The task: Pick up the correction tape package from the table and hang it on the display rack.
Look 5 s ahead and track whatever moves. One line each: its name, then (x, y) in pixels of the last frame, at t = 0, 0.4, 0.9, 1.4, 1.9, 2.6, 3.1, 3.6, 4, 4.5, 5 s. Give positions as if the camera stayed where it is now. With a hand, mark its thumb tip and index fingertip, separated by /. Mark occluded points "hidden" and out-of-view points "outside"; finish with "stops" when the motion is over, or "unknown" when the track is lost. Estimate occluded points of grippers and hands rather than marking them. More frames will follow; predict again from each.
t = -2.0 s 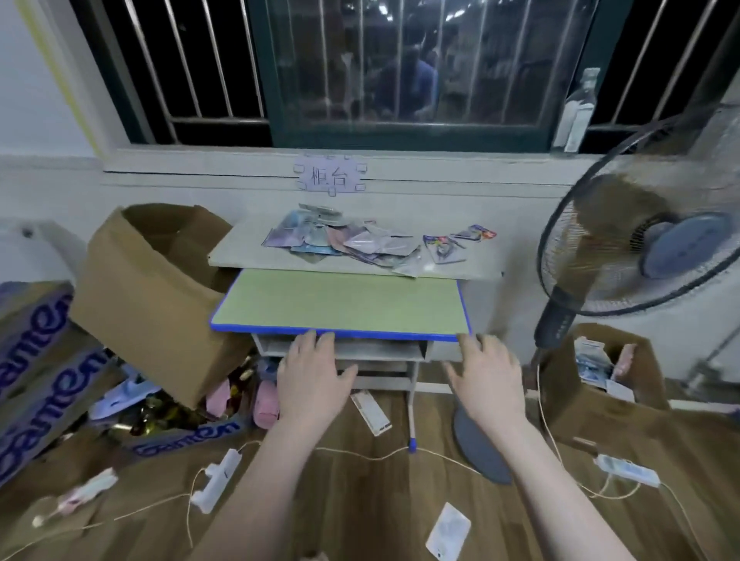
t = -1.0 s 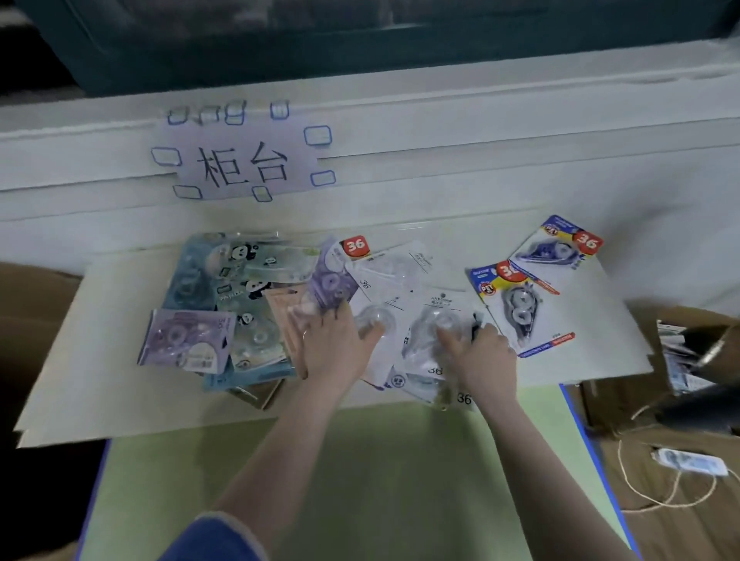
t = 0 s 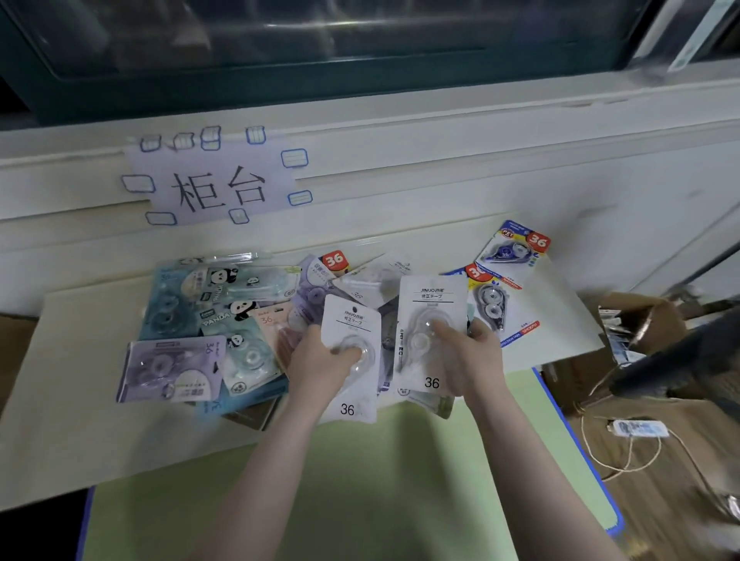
white correction tape package: (350, 357) (336, 393) outside hidden hidden hidden hidden hidden hidden hidden hidden
white correction tape package: (430, 334) (465, 392) outside hidden hidden hidden hidden hidden hidden hidden hidden
teal panda correction tape package: (430, 400) (454, 477) outside hidden hidden hidden hidden hidden hidden hidden hidden
left hand: (358, 349)/(343, 341) (350, 377)/(331, 356) outside unknown
right hand: (434, 323)/(444, 328) (478, 380)/(496, 373) outside unknown

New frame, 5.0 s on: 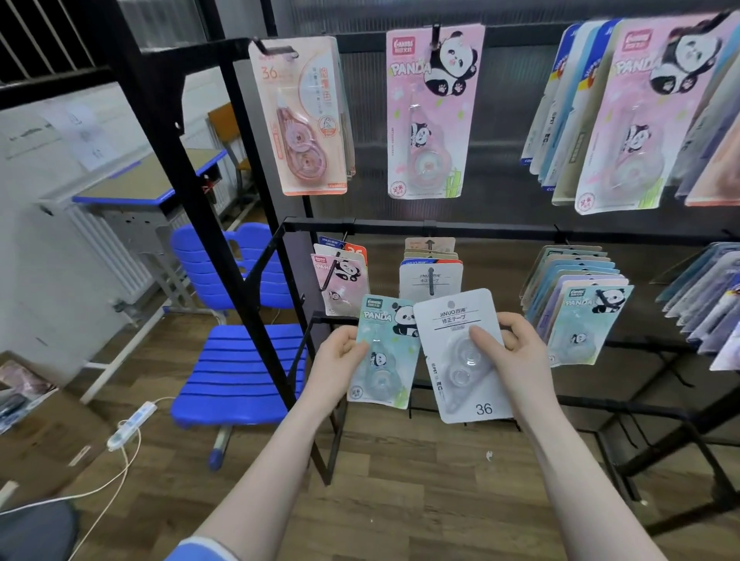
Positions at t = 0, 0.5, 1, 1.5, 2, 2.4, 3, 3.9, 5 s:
white correction tape package: (464, 355) (439, 340) (429, 315) (425, 303) (446, 283) (446, 283) (446, 283) (446, 283) hidden
teal panda correction tape package: (385, 352) (359, 341) (338, 338) (331, 327) (315, 325) (316, 331) (322, 331) (341, 280) hidden
left hand: (365, 342)/(373, 341) (335, 321)/(341, 324) (316, 307)/(319, 320) (309, 292)/(312, 299) (295, 290)/(300, 290) (300, 301)/(304, 300) (317, 306)/(313, 294) (324, 254)/(319, 258) unknown
right hand: (474, 330)/(482, 327) (457, 309)/(454, 299) (452, 292)/(448, 296) (438, 270)/(446, 253) (380, 287)/(388, 265) (383, 285)/(392, 266) (389, 284)/(397, 266) (394, 290)/(400, 270) outside

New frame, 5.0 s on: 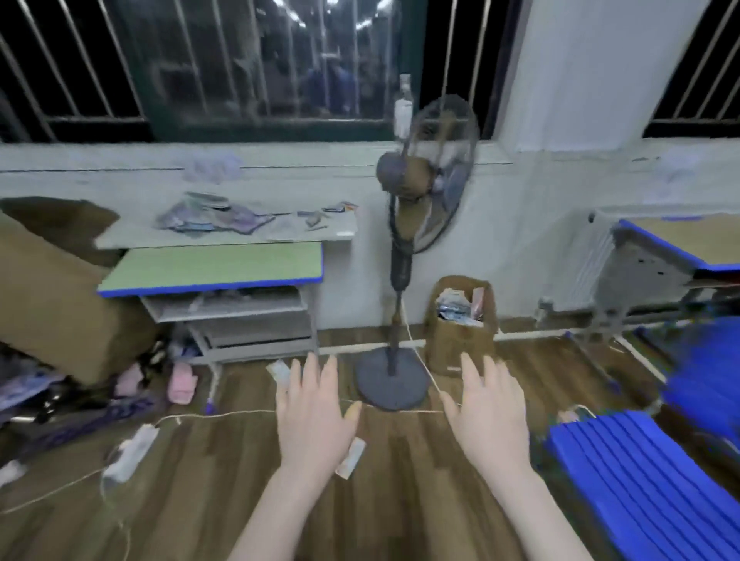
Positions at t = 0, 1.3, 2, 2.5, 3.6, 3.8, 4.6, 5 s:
purple correction tape package: hidden (164, 197) (169, 208) (164, 204) (188, 208) (191, 206) (197, 206) (192, 192)
pink correction tape package: hidden (229, 229) (229, 229) (228, 234) (232, 238) (240, 236) (251, 232) (250, 221)
purple panda correction tape package: hidden hidden hidden hidden hidden hidden (194, 191) (196, 174)
teal panda correction tape package: hidden (201, 216) (201, 216) (201, 216) hidden hidden (188, 205) hidden
left hand: (359, 388)/(328, 343) (186, 213)/(168, 213) (180, 211)/(170, 215) (164, 215)/(161, 215) (192, 207)/(189, 214) (201, 204)/(194, 215) (207, 207)/(202, 209) (203, 195)/(192, 190)
right hand: (444, 423)/(467, 376) (234, 226)/(241, 213) (208, 216)/(220, 215) (214, 215)/(217, 216) (218, 210)/(222, 213) (228, 208)/(231, 210) (239, 204)/(244, 208) (242, 195)/(242, 195)

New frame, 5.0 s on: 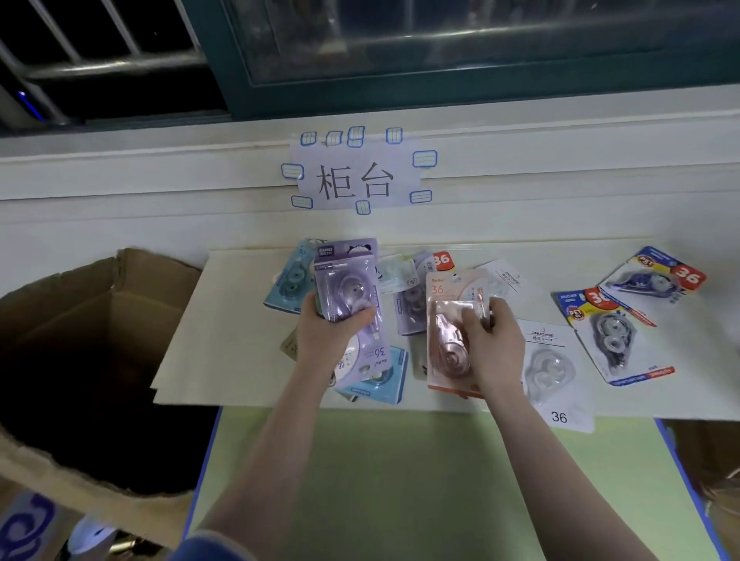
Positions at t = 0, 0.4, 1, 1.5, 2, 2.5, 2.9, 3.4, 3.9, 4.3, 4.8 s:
purple correction tape package: (353, 320) (360, 350) outside hidden hidden hidden hidden hidden hidden hidden hidden
pink correction tape package: (457, 333) (498, 354) outside hidden hidden hidden hidden hidden hidden hidden hidden
purple panda correction tape package: (347, 249) (364, 252) outside hidden hidden hidden hidden hidden hidden hidden hidden
left hand: (372, 312)/(341, 293) (388, 332)/(357, 309) outside unknown
right hand: (470, 311)/(482, 327) (524, 338)/(543, 377) unknown

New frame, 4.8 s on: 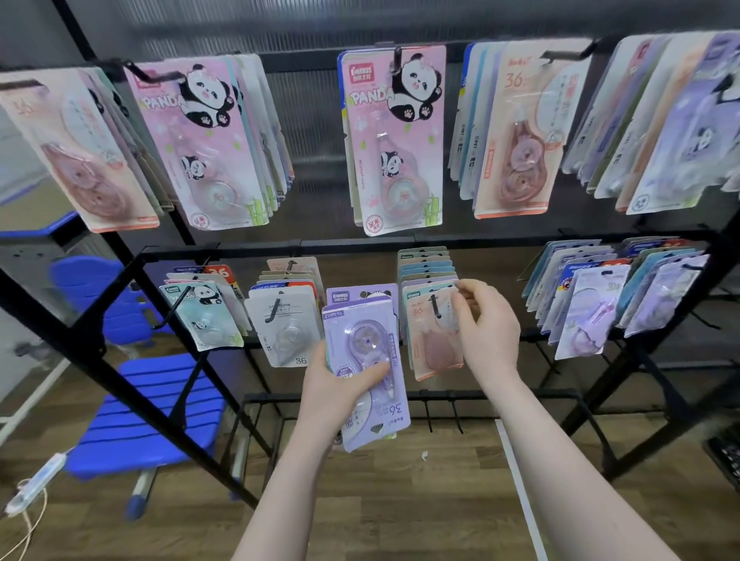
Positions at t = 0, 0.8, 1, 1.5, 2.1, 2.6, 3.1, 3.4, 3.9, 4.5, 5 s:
purple correction tape package: (367, 372) (403, 415) (338, 422) (174, 448) (172, 423) (156, 416) (181, 431) (164, 445) (83, 385) (113, 406) (126, 366)
purple panda correction tape package: (362, 295) (440, 331) (415, 349) (279, 359) (289, 361) (299, 334) (279, 332) (275, 324) stops
teal panda correction tape package: hidden hidden hidden hidden (229, 376) (216, 368) (237, 375) (176, 397) (67, 437) (105, 420) (89, 401)
left hand: (385, 367)/(360, 342) (422, 408)/(406, 375) (366, 415)/(352, 389) (213, 432)/(202, 414) (209, 412)/(201, 395) (196, 407)/(185, 392) (221, 421)/(204, 399) (216, 433)/(201, 406) (89, 406)/(78, 390) (125, 398)/(118, 386) (80, 374)/(75, 373)
right hand: (459, 291)/(457, 281) (466, 318)/(455, 327) (453, 309)/(440, 314) (285, 314)/(276, 325) (291, 314)/(287, 321) (306, 287)/(303, 296) (272, 301)/(268, 297) (199, 363)/(193, 368) (204, 351)/(193, 356) (172, 380)/(164, 378) (199, 347)/(190, 341)

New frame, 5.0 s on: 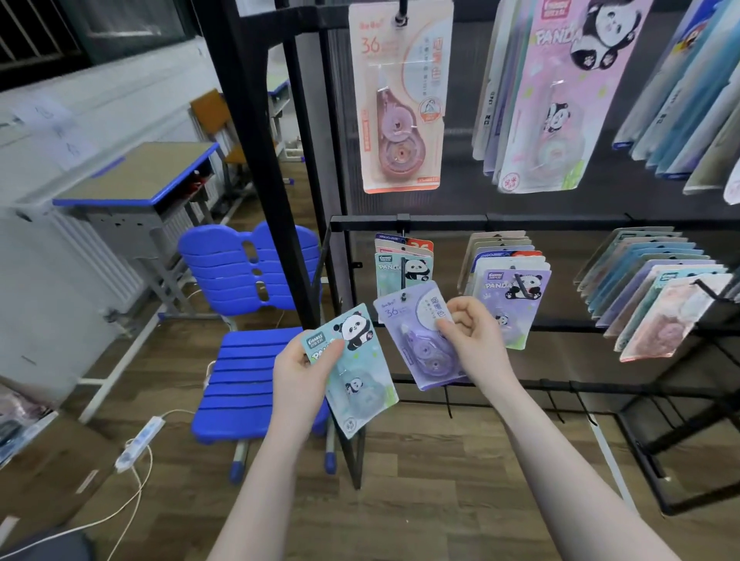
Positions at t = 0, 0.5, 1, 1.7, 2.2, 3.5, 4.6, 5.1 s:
purple correction tape package: (423, 335) (411, 301) (403, 265) (403, 265) hidden hidden hidden hidden
teal panda correction tape package: (351, 370) (350, 368) (395, 331) (410, 298) (412, 298) hidden hidden hidden
left hand: (337, 342)/(337, 340) (339, 334)/(340, 334) (390, 296)/(393, 294) (394, 268)/(385, 269) (367, 377)/(326, 339) unknown
right hand: (439, 321)/(442, 314) (431, 292)/(434, 290) (467, 311)/(472, 295) (495, 369)/(503, 348) (452, 391)/(455, 347) unknown

